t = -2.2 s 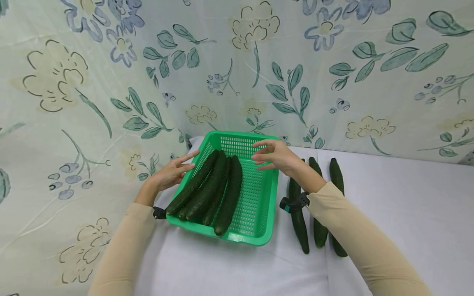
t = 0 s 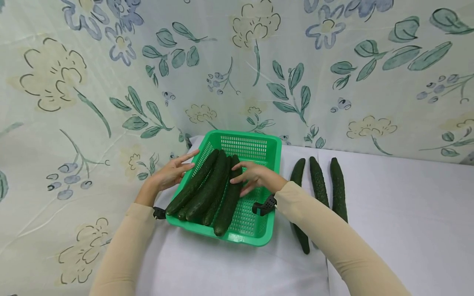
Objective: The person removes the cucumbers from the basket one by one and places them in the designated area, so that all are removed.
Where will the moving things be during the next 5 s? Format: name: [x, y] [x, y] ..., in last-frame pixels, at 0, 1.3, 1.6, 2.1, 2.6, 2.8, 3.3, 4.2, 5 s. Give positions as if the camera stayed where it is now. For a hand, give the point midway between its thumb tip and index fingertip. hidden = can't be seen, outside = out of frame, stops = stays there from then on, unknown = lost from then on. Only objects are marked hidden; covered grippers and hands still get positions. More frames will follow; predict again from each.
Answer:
long bumpy cucumber: [233, 195] [232, 193] [231, 192] [232, 190] [233, 187] [235, 185] [244, 180] [265, 180] [284, 188]
right hand: [235, 175] [235, 173] [236, 171] [236, 168] [238, 164] [241, 161] [251, 154] [271, 153] [289, 160]

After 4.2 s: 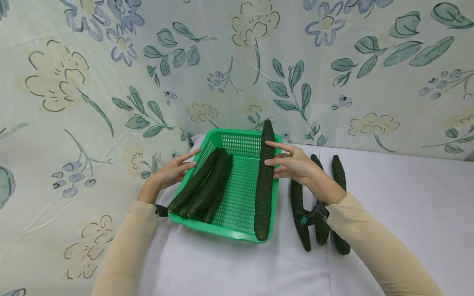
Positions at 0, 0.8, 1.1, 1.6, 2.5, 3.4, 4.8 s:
long bumpy cucumber: [265, 178] [284, 186] [291, 187] [305, 190] [336, 193] [362, 201] [370, 206]
right hand: [271, 152] [289, 158] [297, 159] [309, 162] [340, 166] [366, 175] [368, 182]

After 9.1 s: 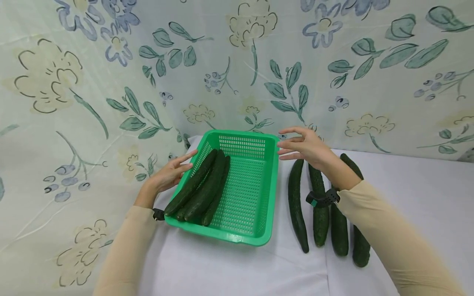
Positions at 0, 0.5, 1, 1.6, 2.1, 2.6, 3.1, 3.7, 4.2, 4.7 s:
thick dark green cucumber: [207, 188] [207, 188] [207, 188] [207, 188] [207, 188] [207, 188] [208, 188] [211, 187] [213, 185] [217, 182]
right hand: [284, 138] [258, 140] [239, 143] [224, 156] [218, 162] [214, 166] [216, 166] [218, 164] [220, 163] [221, 160]

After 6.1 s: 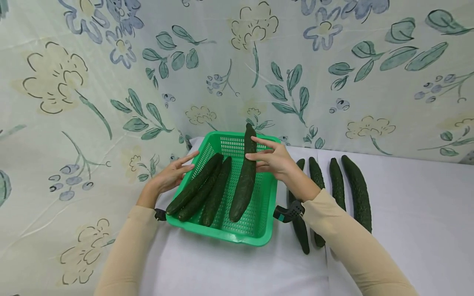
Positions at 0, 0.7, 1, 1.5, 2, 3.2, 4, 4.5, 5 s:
thick dark green cucumber: [248, 173] [267, 174] [278, 178] [297, 182] [315, 188] [360, 198] [389, 205] [392, 208] [391, 210]
right hand: [254, 146] [272, 148] [280, 151] [299, 156] [315, 161] [362, 168] [391, 177] [394, 181] [393, 184]

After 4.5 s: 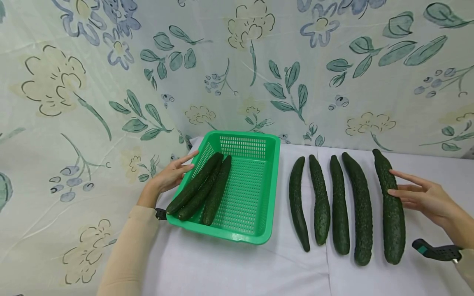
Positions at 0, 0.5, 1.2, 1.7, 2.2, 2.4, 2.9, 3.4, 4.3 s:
right hand: [395, 178] [393, 181] [389, 182] [387, 183] [385, 182] [384, 183] [387, 167] [360, 150] [291, 138]

